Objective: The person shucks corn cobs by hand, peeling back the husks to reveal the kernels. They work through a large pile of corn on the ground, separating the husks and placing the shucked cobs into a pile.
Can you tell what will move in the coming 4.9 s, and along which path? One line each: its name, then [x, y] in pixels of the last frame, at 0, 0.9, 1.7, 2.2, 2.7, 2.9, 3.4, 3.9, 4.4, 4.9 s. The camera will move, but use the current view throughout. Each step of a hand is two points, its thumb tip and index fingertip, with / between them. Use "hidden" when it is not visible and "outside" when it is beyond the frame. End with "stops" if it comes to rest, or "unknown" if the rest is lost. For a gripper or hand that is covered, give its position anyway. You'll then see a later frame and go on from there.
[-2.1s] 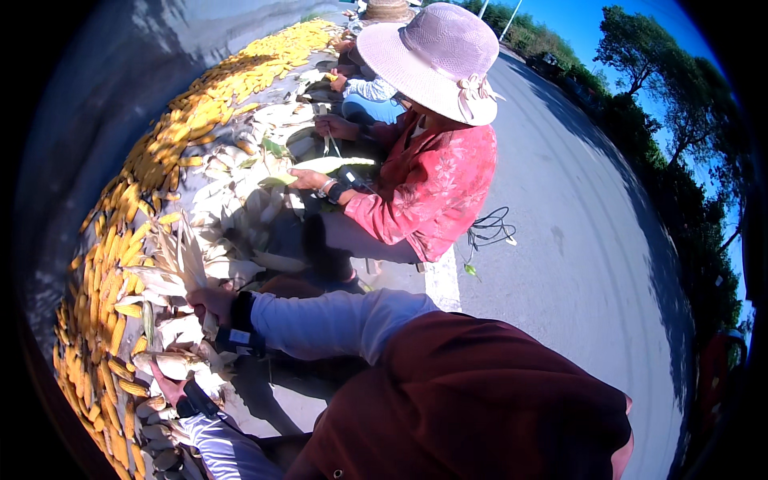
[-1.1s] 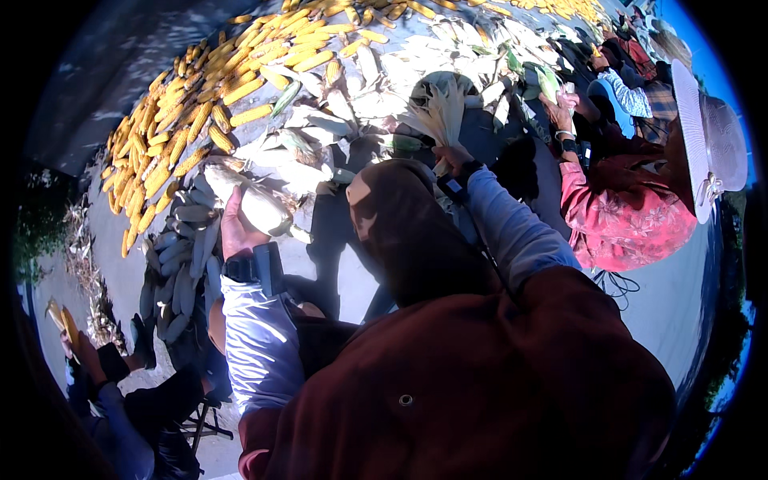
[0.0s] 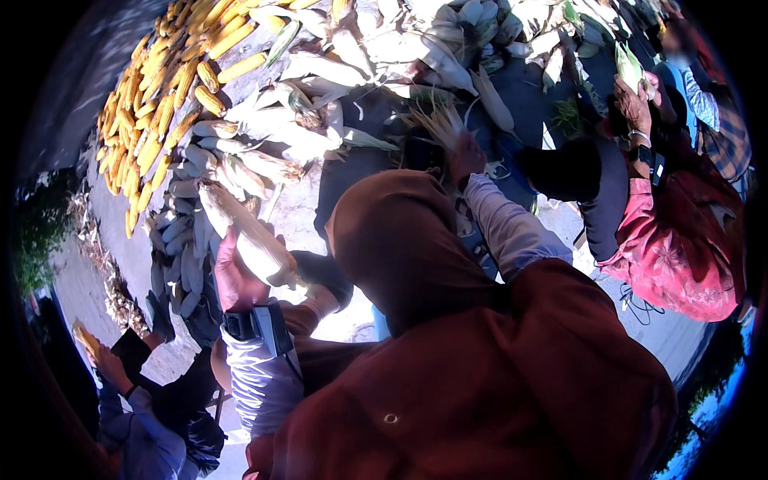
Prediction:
large ear of corn: [250, 235] [255, 237] [248, 200] [239, 239] [222, 323] [220, 375] [206, 392] [185, 289] [219, 170] [213, 172]
bunch of dry corn husks: [443, 125] [428, 129] hidden hidden hidden hidden hidden hidden hidden hidden
left hand: [230, 229]/[250, 216] [241, 233]/[266, 224] [246, 196]/[258, 179] [234, 241]/[246, 222] [215, 313]/[222, 309] [213, 368]/[216, 369] [195, 394]/[203, 379] [166, 285]/[183, 264] [206, 174]/[226, 161] [203, 161]/[231, 143]
right hand: [450, 152]/[467, 129] [452, 162]/[450, 139] [416, 59]/[416, 52] [271, 105]/[273, 102] [280, 99]/[285, 101] [278, 106]/[282, 110] [276, 106]/[281, 109] [321, 51]/[323, 55] [322, 115]/[315, 115] [305, 142]/[298, 137]

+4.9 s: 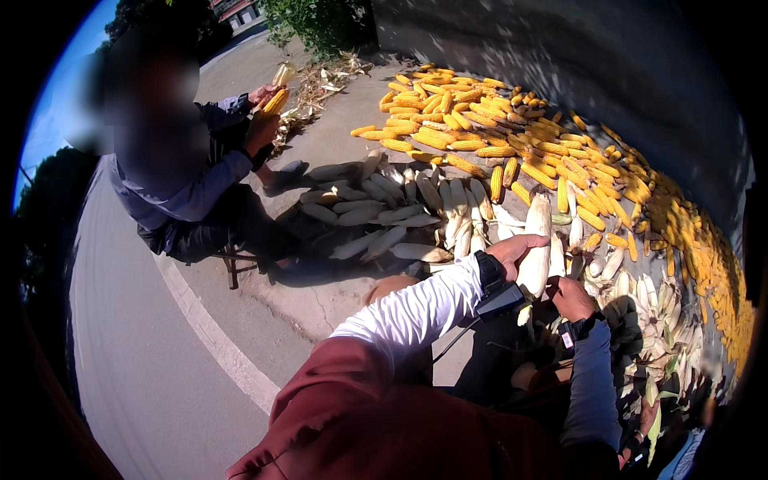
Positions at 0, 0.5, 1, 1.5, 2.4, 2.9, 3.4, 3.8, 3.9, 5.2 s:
large ear of corn: [536, 246] [549, 251] [552, 260] [553, 265] [553, 272] [550, 278] [532, 266] [528, 256] [526, 255] [534, 256]
left hand: [547, 241]/[554, 252] [553, 236]/[564, 252] [558, 254]/[561, 259] [560, 268]/[559, 268] [565, 273]/[562, 267] [557, 265]/[558, 271] [538, 234]/[547, 248] [531, 227]/[542, 240] [527, 225]/[539, 237] [542, 246]/[536, 238]
right hand: [553, 289]/[551, 282] [573, 263]/[566, 257] [576, 258]/[567, 256] [581, 257]/[574, 255] [577, 261]/[570, 258] [573, 260]/[568, 259] [613, 258]/[608, 249] [568, 260]/[553, 255] [561, 264]/[547, 262] [573, 272]/[574, 265]

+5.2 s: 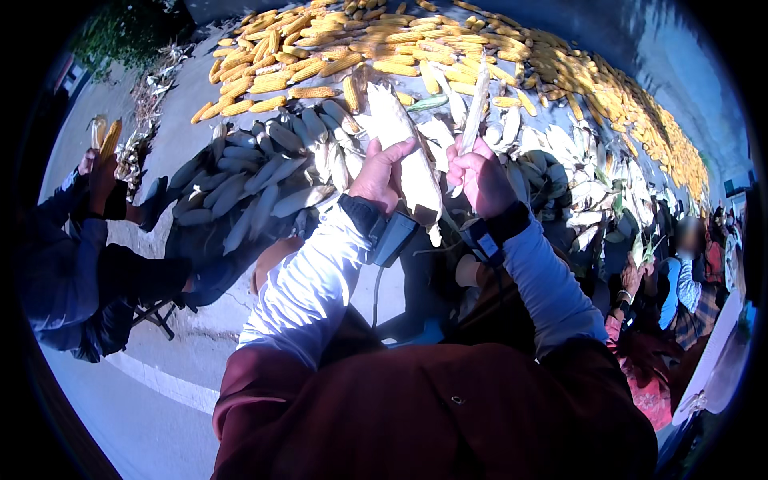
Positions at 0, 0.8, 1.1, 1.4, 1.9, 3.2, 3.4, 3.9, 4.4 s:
large ear of corn: [406, 154] [435, 168] [433, 170] [435, 174] [419, 175] [392, 162] [388, 161] [398, 162] [405, 159]
bunch of pale corn husk leaves: [475, 114] [460, 114] [460, 112] [460, 116] [502, 105] [440, 124] [458, 129] [494, 133] [499, 135]
left hand: [409, 139]/[401, 133] [452, 182]/[437, 154] [453, 180]/[434, 156] [444, 155]/[436, 158] [421, 146]/[417, 148] [380, 133]/[383, 133] [377, 133]/[384, 135] [386, 130]/[395, 129] [393, 124]/[405, 121]
right hand: [459, 153]/[458, 144] [456, 144]/[448, 134] [456, 144]/[449, 134] [453, 136]/[450, 128] [484, 126]/[485, 128] [436, 149]/[424, 154] [444, 148]/[431, 163] [480, 133]/[476, 158] [484, 138]/[488, 160]

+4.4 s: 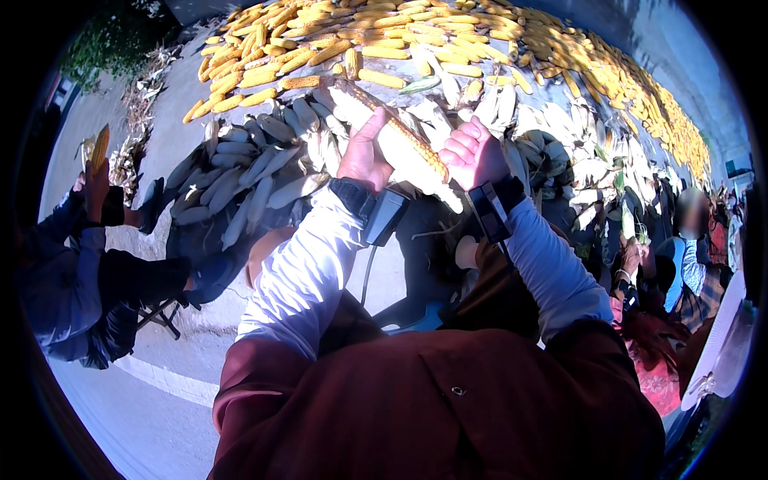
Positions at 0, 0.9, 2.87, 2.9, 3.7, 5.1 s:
large ear of corn: [392, 140] [415, 151] [419, 159] [419, 160] [396, 152] [371, 146]
bunch of pale corn husk leaves: [490, 110] [469, 90] [480, 92] [481, 91] [528, 98] [477, 112]
left hand: [378, 106]/[391, 103] [418, 132]/[418, 129] [417, 127]/[423, 129] [414, 125]/[421, 128] [375, 109]/[394, 120] [318, 119]/[349, 117]
right hand: [474, 115]/[479, 137] [448, 112]/[437, 113] [447, 117]/[447, 117] [448, 116]/[448, 116] [498, 93]/[500, 102] [457, 124]/[445, 137]

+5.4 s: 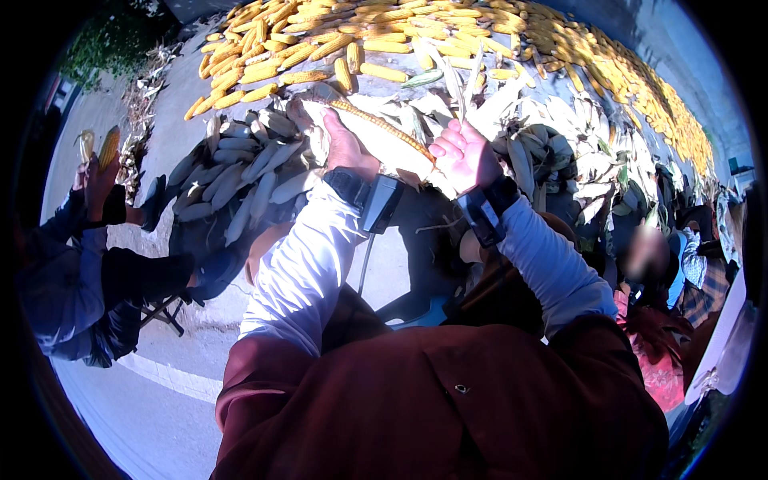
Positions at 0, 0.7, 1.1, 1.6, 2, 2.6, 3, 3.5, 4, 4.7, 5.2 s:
large ear of corn: [377, 139] [398, 148] [410, 151] [419, 157] [422, 158] [421, 162] [421, 163] [418, 165] [409, 163] [390, 149] [378, 141]
bunch of pale corn husk leaves: [482, 110] [492, 80] [466, 83] [451, 81] [456, 83] [447, 86] [445, 90] [461, 86] [462, 89] [424, 108] [466, 90]
left hand: [325, 106]/[364, 101] [380, 114]/[396, 114] [418, 131]/[402, 119] [437, 144]/[420, 118] [443, 148]/[428, 125] [427, 131]/[426, 127] [419, 133]/[422, 134] [409, 121]/[422, 118] [386, 119]/[406, 123] [354, 113]/[375, 122] [336, 107]/[352, 108]
right hand: [464, 113]/[458, 129] [469, 100]/[464, 123] [449, 115]/[434, 120] [436, 121]/[435, 118] [439, 121]/[439, 114] [434, 126]/[434, 124] [434, 130]/[430, 131] [444, 121]/[439, 119] [448, 114]/[438, 121] [416, 150]/[418, 155] [451, 120]/[442, 123]

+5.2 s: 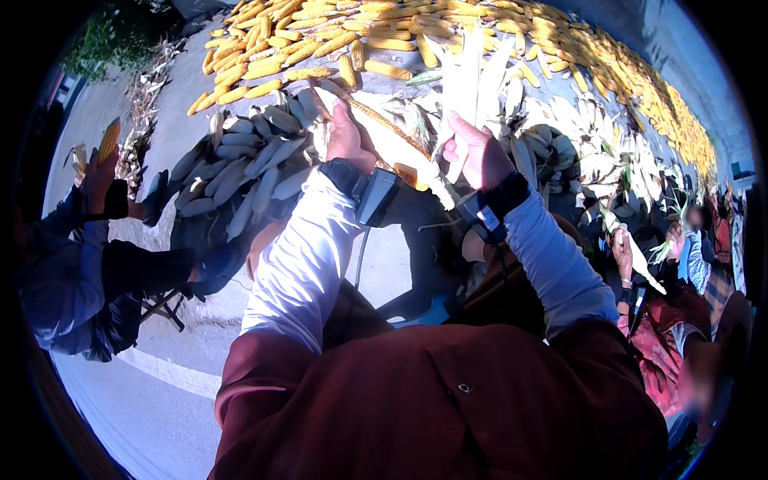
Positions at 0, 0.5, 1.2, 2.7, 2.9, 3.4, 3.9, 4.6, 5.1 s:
large ear of corn: [382, 137] [375, 137] [388, 138] [408, 134] [407, 135] [403, 131] [387, 129] [391, 133] [394, 128]
bunch of pale corn husk leaves: [470, 86] [449, 98] [493, 100] [483, 91] [451, 93] [447, 96] [473, 95] [495, 100] [488, 98]
left hand: [339, 103]/[356, 104] [326, 105]/[344, 106] [335, 102]/[363, 100] [413, 105]/[424, 107] [407, 107]/[409, 107] [397, 98]/[418, 101] [398, 114]/[395, 113] [387, 106]/[391, 108] [393, 102]/[408, 105]
right hand: [455, 116]/[446, 119] [437, 127]/[423, 139] [470, 115]/[465, 128] [463, 112]/[458, 128] [440, 127]/[434, 129] [441, 127]/[439, 132] [443, 122]/[436, 107] [478, 107]/[466, 123] [476, 108]/[473, 126]

